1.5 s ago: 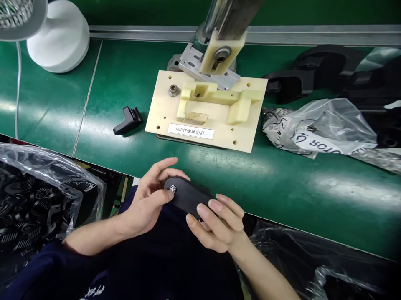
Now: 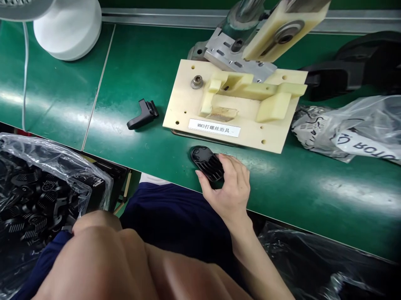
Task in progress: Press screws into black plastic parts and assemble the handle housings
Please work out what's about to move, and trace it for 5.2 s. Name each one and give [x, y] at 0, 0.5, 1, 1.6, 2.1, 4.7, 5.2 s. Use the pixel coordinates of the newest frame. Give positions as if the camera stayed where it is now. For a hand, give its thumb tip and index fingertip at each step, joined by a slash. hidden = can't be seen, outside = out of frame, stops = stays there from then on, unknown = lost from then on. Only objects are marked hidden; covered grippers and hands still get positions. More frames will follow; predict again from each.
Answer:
black L-shaped ribbed plastic part: [208, 164] [207, 166] [179, 165] outside outside stops
black L-shaped ribbed plastic part: [143, 115] [143, 115] [139, 119] [256, 211] [348, 227] [236, 194] [215, 180]
right hand: [198, 168]/[217, 150] [200, 169]/[221, 150] [181, 173]/[187, 160] outside outside unknown

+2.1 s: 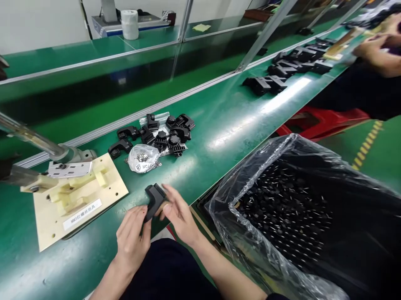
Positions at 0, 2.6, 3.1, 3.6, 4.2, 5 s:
black L-shaped ribbed plastic part: [154, 201] [126, 230] [105, 237] [91, 246] [83, 245] [112, 234]
small black plastic insert: hidden hidden hidden [156, 209] [78, 280] hidden
left hand: [147, 216]/[151, 209] [114, 235]/[117, 219] [103, 236]/[102, 234] [83, 252]/[83, 234] [60, 269]/[67, 244] [68, 273]/[58, 245]

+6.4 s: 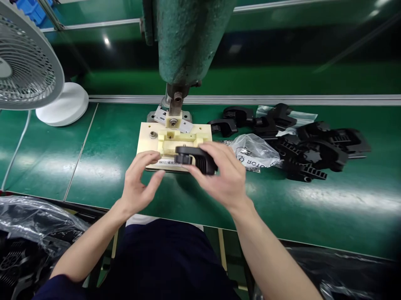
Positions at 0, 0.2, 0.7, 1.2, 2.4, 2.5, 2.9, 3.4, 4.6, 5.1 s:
black L-shaped ribbed plastic part: [197, 158] [179, 144] stops
small metal screw: hidden hidden hidden hidden [189, 204] [184, 202] [182, 203] [181, 205] [170, 137] [168, 131]
left hand: [162, 173]/[163, 155] [151, 161]/[153, 149] [147, 173]/[149, 160] [146, 173]/[145, 162] [185, 202]/[184, 190] [182, 203]/[182, 191] [179, 200]/[173, 186] [178, 202]/[173, 185] [169, 136]/[163, 119] [171, 133]/[165, 110]
right hand: [184, 162]/[192, 146] [173, 146]/[177, 132] [188, 150]/[190, 130] [242, 154]/[239, 153] [194, 206]/[190, 208] [187, 205]/[182, 206] [185, 206]/[180, 200] [185, 204]/[183, 210] [175, 135]/[172, 142] [173, 131]/[168, 135]

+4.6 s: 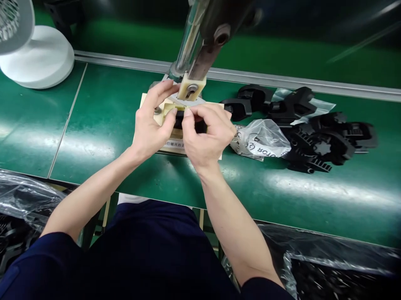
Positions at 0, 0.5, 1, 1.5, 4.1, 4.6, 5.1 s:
small metal screw: [182, 111] [181, 103] [183, 103] [184, 102] hidden hidden hidden
left hand: [182, 108]/[177, 82] [185, 105]/[180, 72] [188, 100]/[179, 70] [189, 98]/[179, 66] [150, 130]/[149, 101] [124, 173]/[124, 161] [124, 174]/[129, 164]
right hand: [189, 109]/[184, 117] [187, 103]/[178, 108] [191, 99]/[182, 106] [190, 99]/[183, 108] [195, 201]/[198, 199] unknown

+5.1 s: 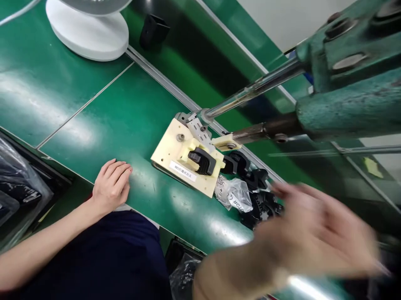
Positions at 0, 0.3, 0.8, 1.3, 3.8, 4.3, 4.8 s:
black L-shaped ribbed plastic part: [202, 160] [202, 161] [186, 204] [180, 211] hidden hidden [209, 237]
black Bosch housing: [154, 32] [154, 32] [154, 32] [154, 32] [125, 80] hidden hidden
left hand: [125, 178]/[136, 172] [127, 177]/[137, 172] [169, 209]/[174, 186] [179, 225]/[177, 199] [149, 41]/[128, 22] unknown
right hand: [225, 187]/[222, 164] [199, 170]/[207, 153] [185, 220]/[196, 213] [173, 223]/[195, 202] unknown

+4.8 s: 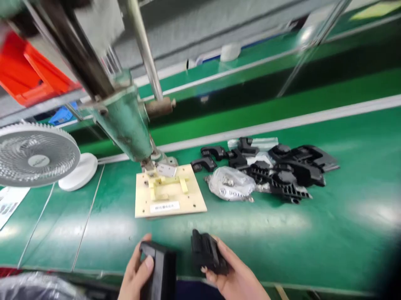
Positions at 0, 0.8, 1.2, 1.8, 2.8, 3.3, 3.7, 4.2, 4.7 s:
black L-shaped ribbed plastic part: [209, 253] [164, 254] [166, 265] [172, 285] outside outside outside outside outside
black Bosch housing: hidden [138, 277] [140, 285] [136, 297] outside outside outside outside outside
right hand: [214, 238]/[205, 237] [172, 266]/[158, 261] [169, 279]/[160, 257] outside/[169, 294] outside outside outside outside outside

